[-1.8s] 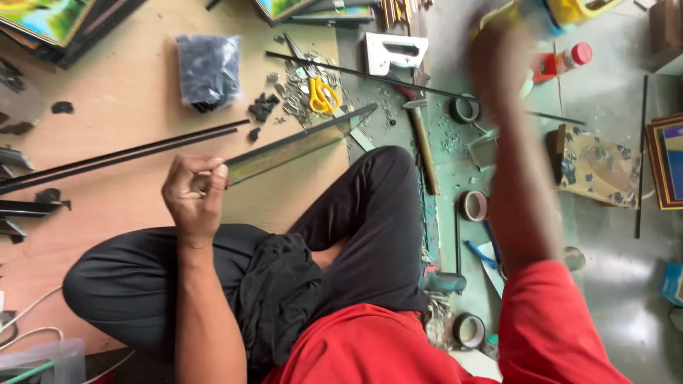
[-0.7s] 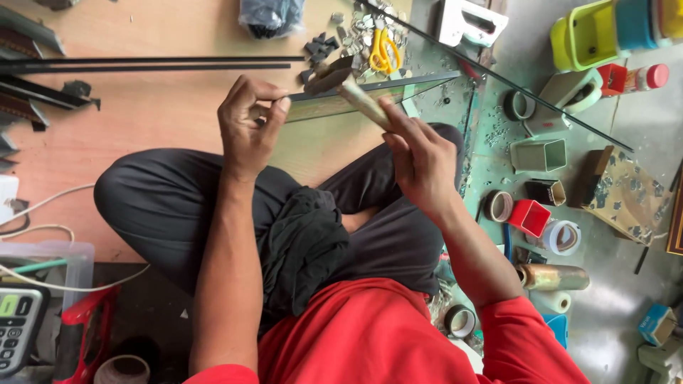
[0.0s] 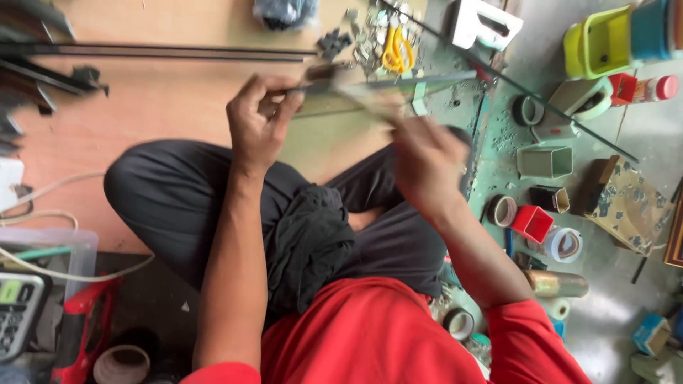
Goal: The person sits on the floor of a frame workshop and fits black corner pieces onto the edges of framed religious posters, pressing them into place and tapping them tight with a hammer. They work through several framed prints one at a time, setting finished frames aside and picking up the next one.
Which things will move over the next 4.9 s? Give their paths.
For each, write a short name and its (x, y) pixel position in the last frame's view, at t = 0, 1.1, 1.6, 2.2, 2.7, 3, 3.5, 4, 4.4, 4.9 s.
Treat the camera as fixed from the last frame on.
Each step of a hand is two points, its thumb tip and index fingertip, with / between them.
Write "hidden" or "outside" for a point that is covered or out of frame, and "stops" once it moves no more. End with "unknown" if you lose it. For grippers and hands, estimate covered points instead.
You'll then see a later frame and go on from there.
black-edged framed religious poster: (368, 98) (269, 108) (230, 53) (211, 59) (215, 52) (209, 48) (238, 62) (232, 59) (241, 53) (230, 58)
wooden-handled hammer: (368, 99) (351, 162) stops
black plastic corner piece: hidden hidden (346, 45) (367, 59) (352, 72) (340, 84) (344, 97) (340, 81) (354, 90) (359, 81)
left hand: (299, 96)/(294, 91) (238, 75)/(247, 65) (335, 103)/(311, 75) (348, 96)/(319, 66) (349, 96)/(325, 64) (347, 96)/(321, 68) (346, 105)/(346, 77) (335, 87)/(334, 77) (344, 85)/(346, 77) (369, 93)/(346, 68)
right hand: (405, 135)/(391, 106) (419, 108)/(420, 108) (337, 63)/(343, 45) (359, 64)/(364, 50) (355, 80)/(359, 50) (351, 93)/(352, 69) (382, 94)/(375, 79) (440, 90)/(444, 82) (438, 88)/(442, 84) (452, 70)/(450, 65)

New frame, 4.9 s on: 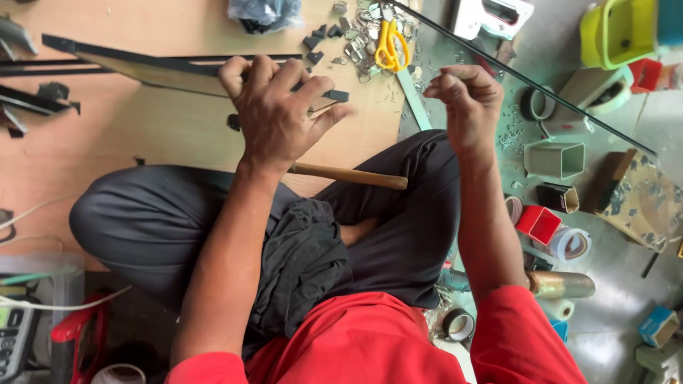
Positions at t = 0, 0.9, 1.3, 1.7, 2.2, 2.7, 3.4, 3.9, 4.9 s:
black-edged framed religious poster: (192, 77) (187, 79) (188, 76) (187, 77) (185, 74) (185, 81) (174, 84) (297, 62) (295, 80)
wooden-handled hammer: (341, 174) (341, 174) (341, 174) (341, 174) (448, 97) (393, 123) (349, 183) (348, 168) (348, 168)
black plastic corner piece: (339, 96) (333, 95) (332, 96) (336, 99) (339, 96) (335, 102) (322, 96) (189, 39) (233, 67)
left hand: (351, 110)/(325, 82) (346, 99)/(325, 88) (341, 98)/(325, 89) (342, 102)/(322, 90) (344, 104)/(322, 93) (345, 103)/(318, 92) (312, 100)/(295, 89) (211, 54)/(197, 53) (239, 73)/(223, 50)
right hand: (446, 78)/(444, 72) (345, 96)/(345, 84) (342, 98)/(343, 88) (358, 122)/(357, 107) (450, 145)/(453, 120) (441, 161)/(434, 132) (368, 187)/(367, 175) (386, 80)/(393, 75) (298, 71)/(301, 63)

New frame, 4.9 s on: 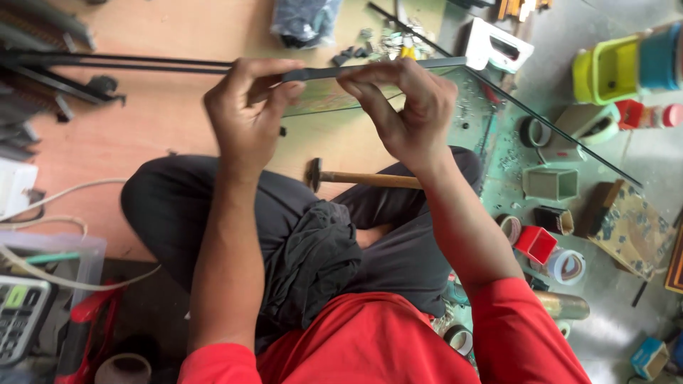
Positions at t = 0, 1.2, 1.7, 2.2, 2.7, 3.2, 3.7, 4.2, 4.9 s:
black-edged framed religious poster: (347, 90) (372, 83) (365, 92) (353, 87) (347, 82) (224, 82) (240, 76) (243, 80) (246, 69)
wooden-handled hammer: (365, 178) (378, 175) (393, 97) (479, 106) (369, 125) (368, 173) stops
black plastic corner piece: (296, 75) (311, 71) (310, 74) (302, 67) (260, 62) (120, 65) (149, 53) (147, 58) (158, 43)
black plastic corner piece: hidden hidden hidden hidden hidden hidden (356, 74) (369, 98) (361, 87)
left hand: (300, 80)/(291, 60) (303, 71)/(301, 73) (302, 74)/(298, 75) (302, 78)/(295, 69) (246, 62)/(239, 40) (279, 64)/(279, 61) (366, 106)/(323, 70) (366, 108)/(326, 85) (365, 99)/(347, 68)
right hand: (355, 81)/(359, 74) (364, 183)/(355, 153) (431, 148)/(440, 106) (434, 134)/(429, 99) (410, 158)/(403, 126) (362, 124)/(366, 109) (356, 81)/(356, 70) (374, 107)/(372, 84) (406, 111)/(408, 102)

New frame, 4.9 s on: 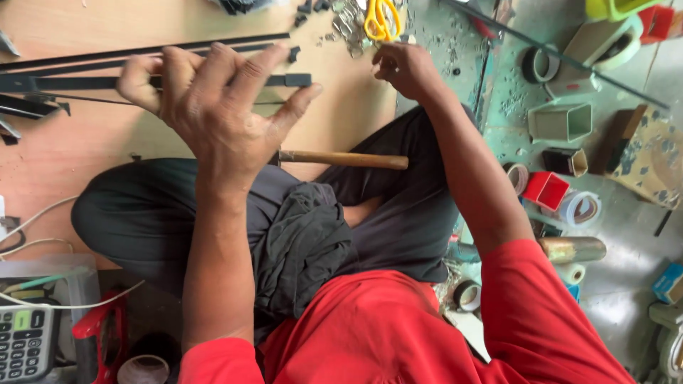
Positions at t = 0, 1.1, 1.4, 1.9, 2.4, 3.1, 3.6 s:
black-edged framed religious poster: (149, 87) (191, 99) (188, 97) (185, 94) (196, 106) (186, 97) (182, 99)
wooden-handled hammer: (337, 159) (337, 159) (337, 159) (337, 159) (337, 159) (461, 75) (435, 118)
black plastic corner piece: (16, 83) (67, 89) (69, 89) (71, 83) (74, 102) (69, 89) (68, 86)
black plastic corner piece: (299, 80) (335, 108) (330, 106) (324, 103) (331, 111) (331, 104) (334, 106)
left hand: (307, 93)/(276, 60) (348, 120)/(305, 102) (335, 108)/(306, 96) (330, 108)/(313, 90) (330, 118)/(311, 105) (328, 112)/(305, 99) (340, 111)/(310, 97)
right hand: (378, 78)/(379, 67) (378, 82)/(380, 75) (337, 103)/(339, 90) (333, 101)/(337, 92) (349, 112)/(353, 101) (472, 133)/(473, 105) (474, 161)/(470, 136)

